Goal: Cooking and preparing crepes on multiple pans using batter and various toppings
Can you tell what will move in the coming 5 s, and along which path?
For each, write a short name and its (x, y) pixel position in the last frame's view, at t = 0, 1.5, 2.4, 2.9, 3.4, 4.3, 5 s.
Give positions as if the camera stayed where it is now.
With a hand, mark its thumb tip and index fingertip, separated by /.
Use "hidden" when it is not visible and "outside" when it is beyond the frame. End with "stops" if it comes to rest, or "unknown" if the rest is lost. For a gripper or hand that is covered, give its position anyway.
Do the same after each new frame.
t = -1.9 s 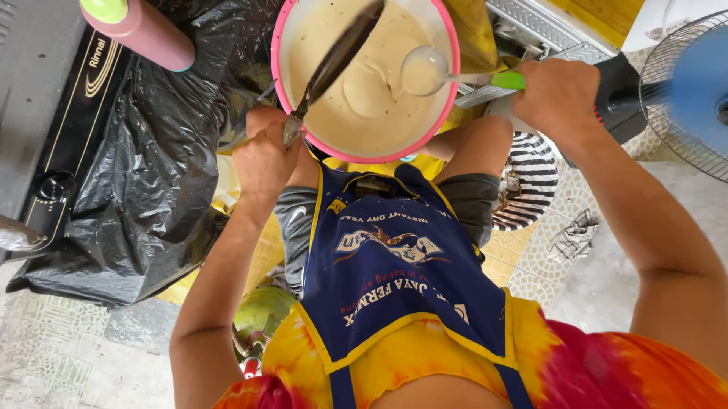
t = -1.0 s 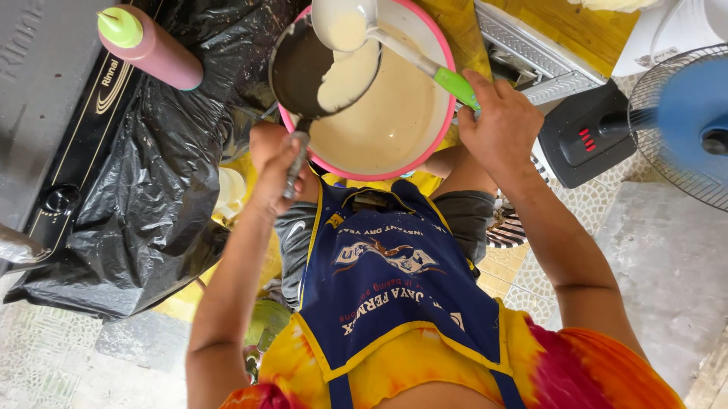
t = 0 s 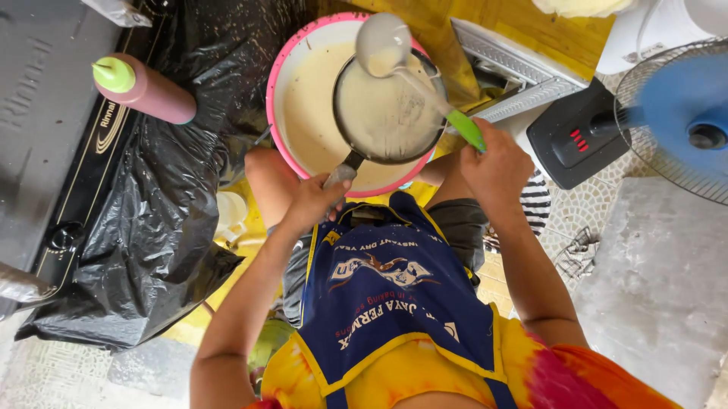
black crepe pan with wrapped handle: (389, 108) (369, 104) (329, 100) outside outside outside outside
black crepe pan with wrapped handle: (116, 11) hidden outside outside outside hidden outside
ladle with green handle: (427, 93) (415, 169) (426, 178) stops
left hand: (349, 182)/(343, 192) (310, 185)/(306, 171) (321, 172)/(318, 178) outside outside (229, 42)/(262, 35) (331, 111)/(316, 92)
right hand: (472, 147)/(476, 120) (434, 182)/(430, 169) outside outside (532, 20)/(491, 14) outside (328, 65)/(326, 84)

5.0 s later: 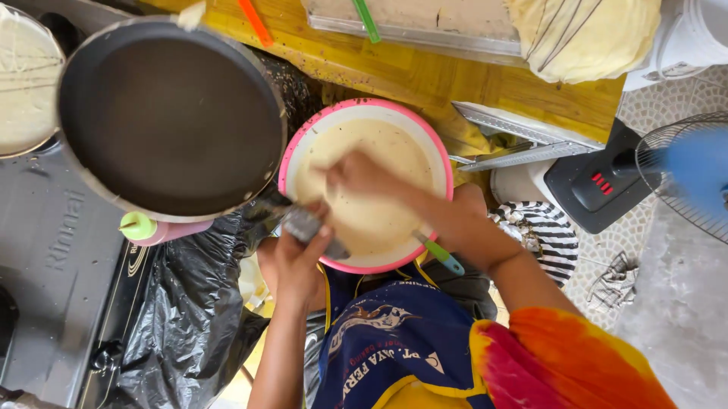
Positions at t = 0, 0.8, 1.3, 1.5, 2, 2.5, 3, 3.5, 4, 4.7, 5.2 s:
black crepe pan with wrapped handle: (171, 117) (283, 150) (483, 213) (447, 203) (320, 215) (312, 236) (381, 216) (380, 215) (117, 272) (94, 318) (321, 205)
ladle with green handle: (433, 249) (433, 249) (433, 249) (433, 249) (433, 249) (433, 249) (433, 249) (433, 249) (433, 249) (431, 233) (430, 221)
squeeze bottle of chocolate sauce with green cap: (165, 229) (165, 229) (165, 229) (165, 229) (165, 229) (212, 243) (443, 238) (471, 227) (262, 236) (200, 225) (166, 219)
left hand: (327, 230)/(313, 206) (319, 283)/(321, 283) (424, 325)/(414, 324) (404, 321)/(397, 321) (342, 299)/(336, 310) (318, 301)/(321, 310) (368, 299)/(363, 311) (362, 306)/(360, 316) (221, 371)/(226, 386) (221, 404)/(236, 405) (319, 296)/(316, 311)
right hand: (323, 171)/(323, 186) (553, 243)/(548, 233) (630, 217)/(625, 214) (563, 270)/(599, 241) (274, 244)/(267, 191) (197, 237)/(193, 188) (417, 258)/(428, 221) (427, 234)/(451, 194) (255, 238)/(245, 200) (203, 221)/(194, 174) (448, 228)/(454, 236)

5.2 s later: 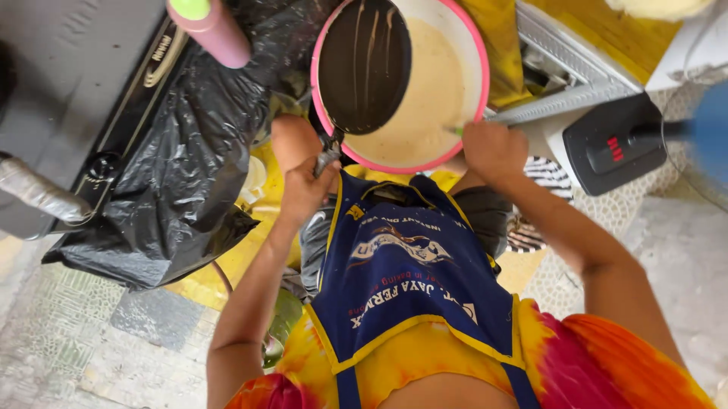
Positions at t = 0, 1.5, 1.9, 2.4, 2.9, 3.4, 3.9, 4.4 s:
black crepe pan with wrapped handle: (364, 65) (364, 28) (410, 22) (431, 73) (434, 64) (399, 71) (409, 77) (386, 57)
ladle with green handle: (455, 130) (442, 40) (437, 71) (475, 71) (475, 70) (489, 67) (445, 138) (449, 152)
left hand: (338, 164)/(331, 181) (359, 138)/(366, 146) (374, 99)/(379, 122) (378, 148)/(371, 160) (382, 154)/(377, 164) (354, 155)/(342, 167) (339, 147)/(331, 135) (350, 149)/(339, 141)
right hand: (472, 137)/(475, 148) (504, 97)/(504, 63) (489, 125)/(496, 95) (508, 123)/(521, 101) (511, 127)/(528, 103) (513, 115)/(530, 96) (466, 152)/(470, 139) (438, 152)/(457, 145)

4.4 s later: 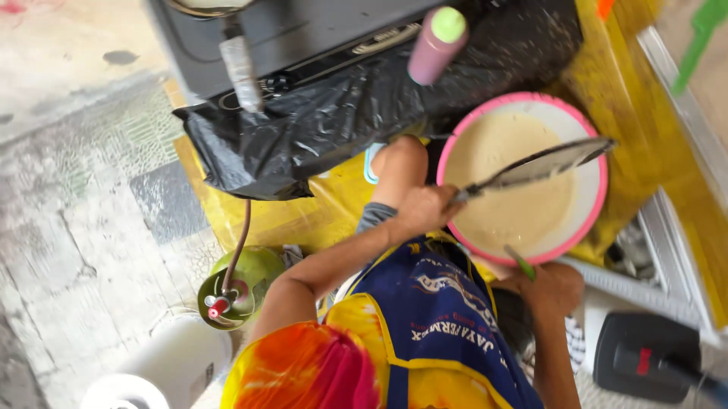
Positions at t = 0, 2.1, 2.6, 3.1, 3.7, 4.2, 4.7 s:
black crepe pan with wrapped handle: (210, 5) hidden hidden outside hidden hidden hidden
ladle with green handle: (520, 261) (534, 255) stops
right hand: (520, 257)/(535, 261) outside outside outside/(712, 134) outside outside outside

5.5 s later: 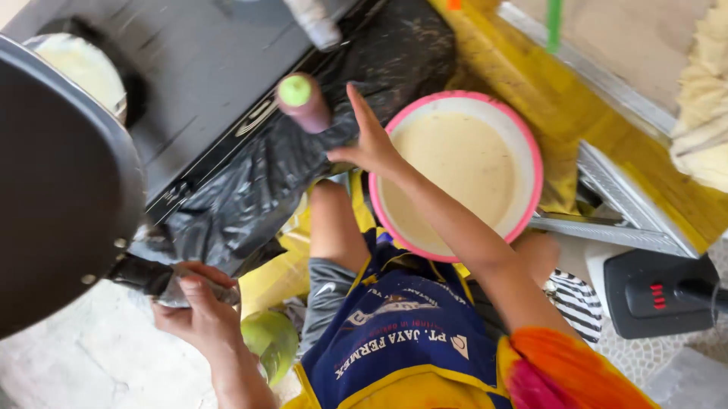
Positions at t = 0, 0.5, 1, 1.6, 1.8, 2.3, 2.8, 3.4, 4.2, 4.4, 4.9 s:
black crepe pan with wrapped handle: (40, 187) (314, 155) (466, 196) (337, 147) (230, 151) (281, 125) (536, 166) (613, 366) (600, 353) (636, 330) (417, 154)
squeeze bottle of chocolate sauce with green cap: (304, 102) (413, 172) (519, 265) (475, 127) (352, 92) (328, 90) (306, 89) stops
green plastic spatula: (554, 25) (554, 25) (554, 25) (554, 25) (554, 25) (600, 117) (649, 214) outside outside (626, 383) hidden
left hand: (191, 273)/(212, 278) (321, 252)/(315, 270) (420, 264)/(408, 270) (319, 262)/(316, 272) (252, 283)/(263, 290) (285, 261)/(295, 274) (461, 227)/(449, 243) (551, 366)/(522, 358) (542, 359)/(512, 338) (524, 326)/(506, 332) (389, 265)/(374, 272)
right hand: (332, 155)/(350, 90) (396, 187)/(417, 135) (497, 271)/(518, 231) (453, 126)/(485, 88) (330, 107)/(359, 69) (533, 24)/outside (625, 255)/(626, 251) outside outside (586, 394)/(601, 391) (594, 105)/(596, 92)

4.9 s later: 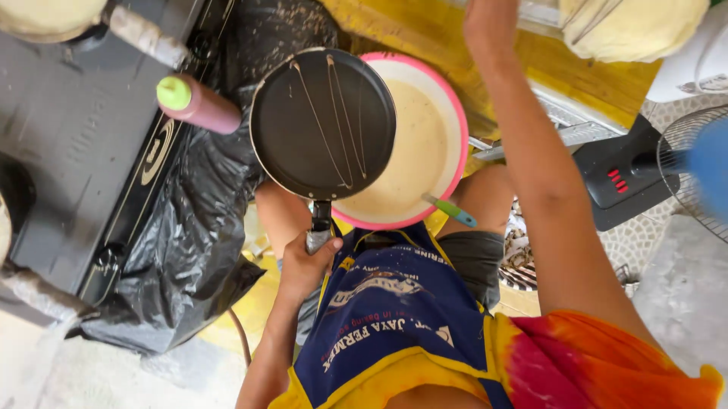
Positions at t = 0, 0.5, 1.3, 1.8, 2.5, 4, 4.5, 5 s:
black crepe pan with wrapped handle: (323, 124) (316, 139) (343, 125) (309, 120) (375, 142) (371, 140) (377, 154) (347, 127)
ladle with green handle: (445, 207) (436, 184) (415, 144) (386, 99) (408, 132) (440, 181) (420, 206) (378, 225)
left hand: (339, 240)/(328, 251) (316, 231)/(303, 246) (321, 191)/(316, 206) (298, 191)/(313, 208) (345, 186)/(347, 207) (314, 223)/(298, 228) (315, 217)/(314, 217) (343, 210)/(337, 219)
right hand: (478, 11)/outside (457, 193)/(459, 201) (479, 182)/(473, 157) (454, 146)/(442, 121) (460, 183)/(461, 159) (476, 209)/(482, 194) (444, 218)/(449, 207) (337, 151)/(348, 143)

